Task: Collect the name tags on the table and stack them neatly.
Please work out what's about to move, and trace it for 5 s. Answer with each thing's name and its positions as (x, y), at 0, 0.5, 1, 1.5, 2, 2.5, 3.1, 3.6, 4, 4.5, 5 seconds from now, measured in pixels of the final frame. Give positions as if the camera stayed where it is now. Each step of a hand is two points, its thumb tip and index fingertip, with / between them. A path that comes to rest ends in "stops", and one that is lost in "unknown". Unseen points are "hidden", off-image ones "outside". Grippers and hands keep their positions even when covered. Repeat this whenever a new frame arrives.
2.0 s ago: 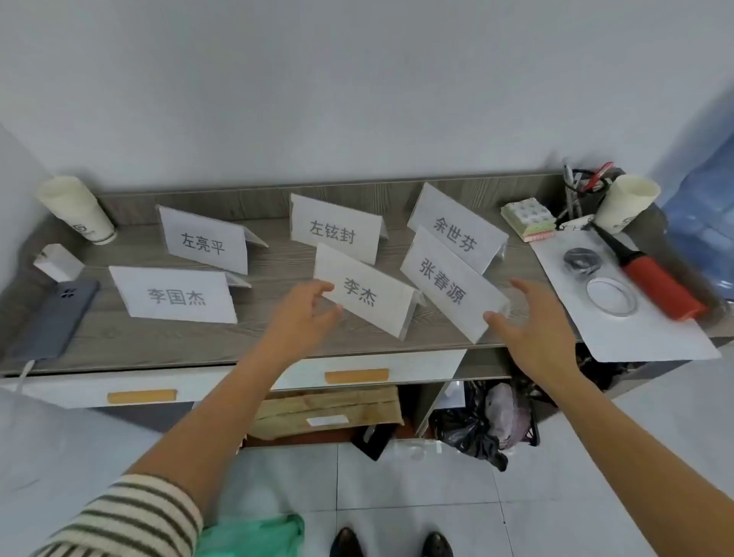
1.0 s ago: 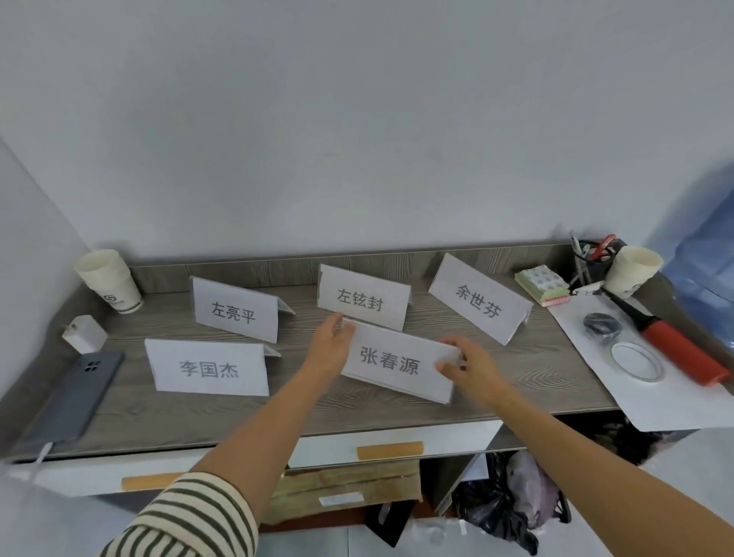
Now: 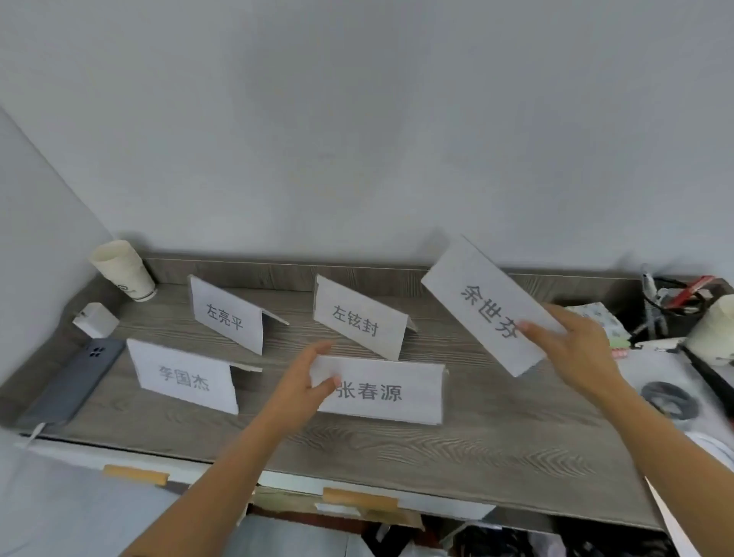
name tag reading 左亮平: (228, 316) (228, 316) (228, 316) (228, 316) (228, 316) (228, 316) (228, 316) (228, 316) (235, 317) (284, 270) (371, 365)
name tag reading 李国杰: (185, 378) (185, 378) (185, 378) (185, 378) (185, 378) (188, 380) (319, 332) (369, 371) (366, 371) (366, 371) hidden
name tag reading 左铉封: (359, 319) (359, 319) (356, 318) (381, 352) (371, 382) (371, 382) (371, 382) hidden hidden hidden hidden
name tag reading 余世芬: (490, 309) (378, 385) (367, 385) (367, 385) hidden hidden hidden hidden hidden hidden hidden
left hand: (338, 376)/(336, 347) (318, 332)/(325, 324) (325, 342)/(331, 352) (285, 325)/(319, 333) (295, 324)/(300, 314) (177, 374)/(184, 343) (307, 326)/(309, 304) (346, 342)/(342, 348) (227, 319)/(245, 285) (282, 256)/(274, 244) (386, 347)/(386, 324)
right hand: (518, 321)/(520, 306) (405, 378)/(395, 355) (381, 324)/(384, 317) (428, 344)/(414, 330) (375, 358)/(369, 307) (337, 365)/(333, 332) (360, 333)/(376, 265) (415, 364)/(417, 347) (407, 359)/(411, 332) (404, 359)/(419, 324) (423, 396)/(448, 326)

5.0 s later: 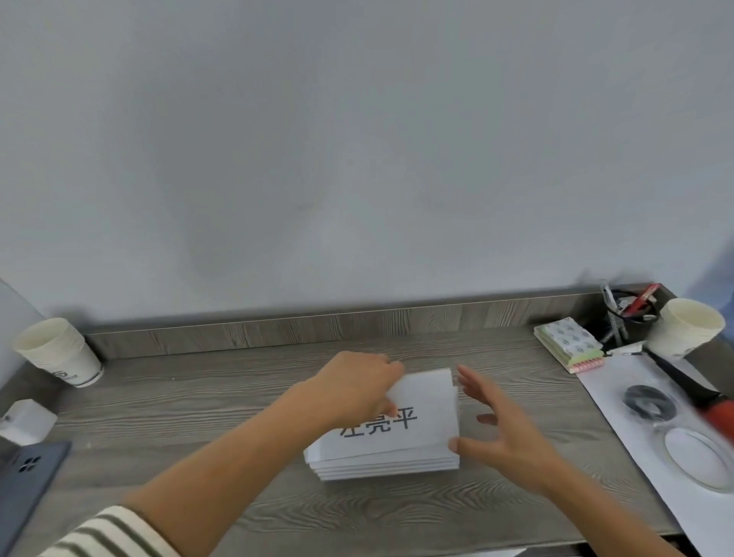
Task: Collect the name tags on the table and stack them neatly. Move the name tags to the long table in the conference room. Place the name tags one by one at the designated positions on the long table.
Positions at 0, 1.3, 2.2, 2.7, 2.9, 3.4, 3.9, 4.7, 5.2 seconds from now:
name tag reading 左亮平: (384, 421) (406, 444) hidden hidden hidden hidden hidden hidden hidden
left hand: (401, 401)/(394, 375) (342, 378)/(358, 386) unknown
right hand: (449, 448)/(455, 367) (487, 408)/(482, 394) unknown

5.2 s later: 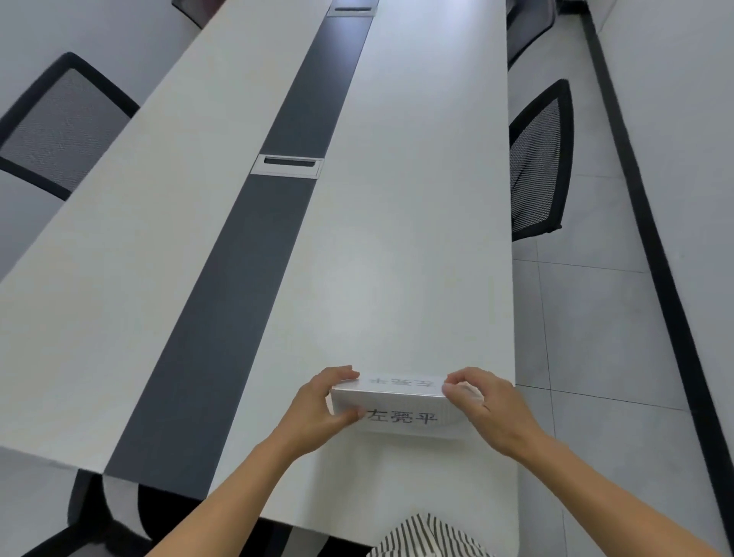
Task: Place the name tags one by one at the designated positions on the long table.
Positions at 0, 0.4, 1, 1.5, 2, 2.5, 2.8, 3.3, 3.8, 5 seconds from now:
name tag reading 左亮平: (403, 411) (394, 396) (269, 284) (251, 263) (241, 258) (237, 253) stops
name tag reading 李国杰: hidden hidden (423, 405) (423, 405) (423, 405) (423, 405) (423, 405) (407, 384) (253, 387) outside
name tag reading 左铉封: hidden hidden hidden hidden hidden hidden hidden hidden (404, 419) outside
left hand: (365, 409)/(360, 373) (348, 381)/(348, 351) (212, 339)/(195, 329) (219, 344)/(201, 333) (211, 337)/(198, 333) (271, 332)/(275, 321) (346, 421)/(351, 361) (347, 391)/(352, 373) (182, 444)/(205, 434) unknown
right hand: (449, 388)/(444, 388) (405, 390)/(402, 355) (256, 274)/(258, 262) (239, 251)/(245, 245) (227, 242)/(246, 213) (325, 305)/(332, 299) (402, 380)/(418, 342) (443, 398)/(447, 375) (431, 434)/(434, 386) outside

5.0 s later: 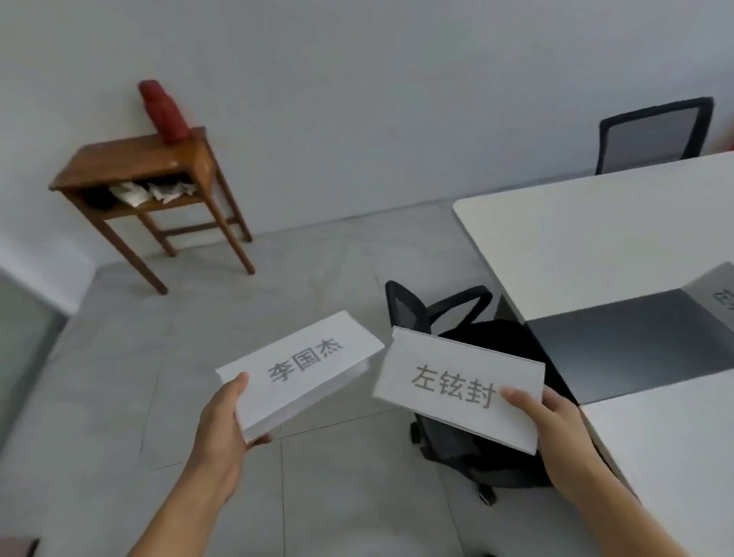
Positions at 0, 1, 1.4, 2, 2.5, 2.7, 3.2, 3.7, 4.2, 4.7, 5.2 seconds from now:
name tag reading 李国杰: (303, 363) (250, 245) (291, 173) (375, 131) (448, 108) (489, 103) (591, 93) (696, 105) outside outside outside
name tag reading 左铉封: (458, 387) (325, 202) (341, 136) (424, 110) (485, 83) (513, 67) (616, 66) (704, 89) (716, 139) outside outside
left hand: (248, 374)/(264, 373) (215, 214)/(222, 222) (263, 139)/(265, 147) (359, 96)/(360, 104) (437, 71)/(438, 79) (479, 62)/(480, 71) (588, 47)/(589, 57) (700, 51)/(700, 57) outside outside outside
right hand: (499, 391)/(496, 381) (343, 196)/(344, 198) (345, 126)/(360, 146) (434, 110)/(436, 113) (492, 83)/(495, 89) (515, 61)/(521, 79) (617, 64)/(620, 77) (702, 84)/(700, 99) (706, 132)/(698, 140) outside outside

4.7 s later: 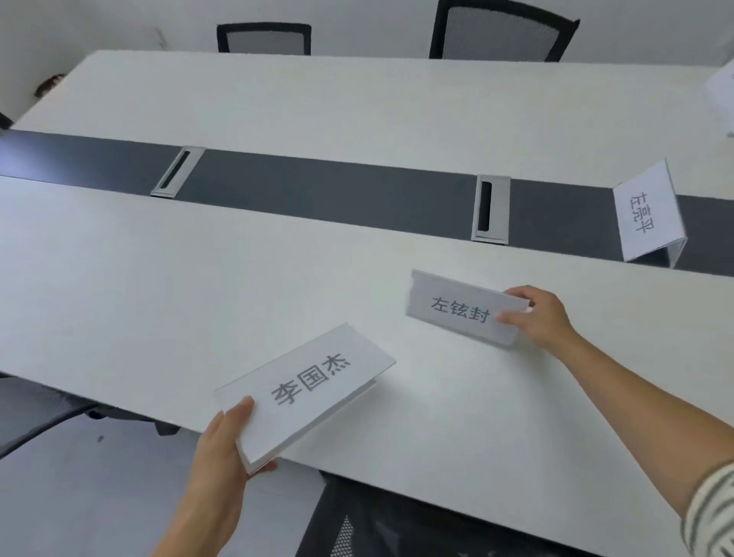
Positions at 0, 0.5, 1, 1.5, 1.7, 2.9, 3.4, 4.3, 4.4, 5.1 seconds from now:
name tag reading 李国杰: (307, 385) (341, 367) (336, 374) (306, 391) (241, 430) outside outside outside (27, 231) (86, 195)
name tag reading 左铉封: (463, 309) (469, 277) (474, 251) stops
left hand: (253, 399)/(268, 396) (295, 373)/(306, 376) (289, 382)/(300, 388) (246, 412)/(263, 409) (159, 470)/(193, 449) outside outside outside outside outside/(4, 279)
right hand: (495, 320)/(501, 301) (465, 294)/(471, 247) (467, 269)/(474, 223) (420, 263)/(418, 245) (314, 315)/(314, 318) outside outside outside/(2, 232) (17, 224)/(41, 216) (83, 198)/(93, 173)

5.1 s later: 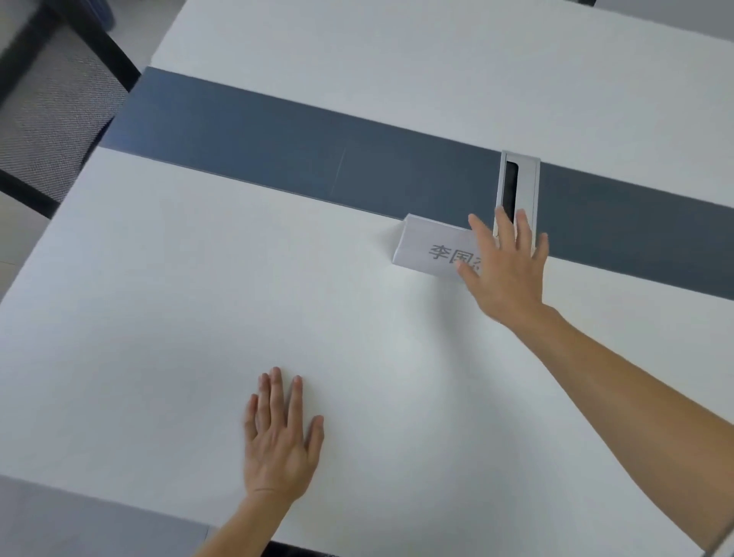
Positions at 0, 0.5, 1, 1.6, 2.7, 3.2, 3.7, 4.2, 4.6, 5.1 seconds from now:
name tag reading 李国杰: (451, 251) (452, 252) (462, 265) (462, 265) hidden hidden hidden hidden hidden hidden
left hand: (315, 412)/(291, 380) (314, 414)/(290, 382) (281, 460)/(282, 437) outside outside unknown
right hand: (461, 260)/(476, 216) (457, 277)/(474, 224) (464, 529)/(463, 508) outside unknown

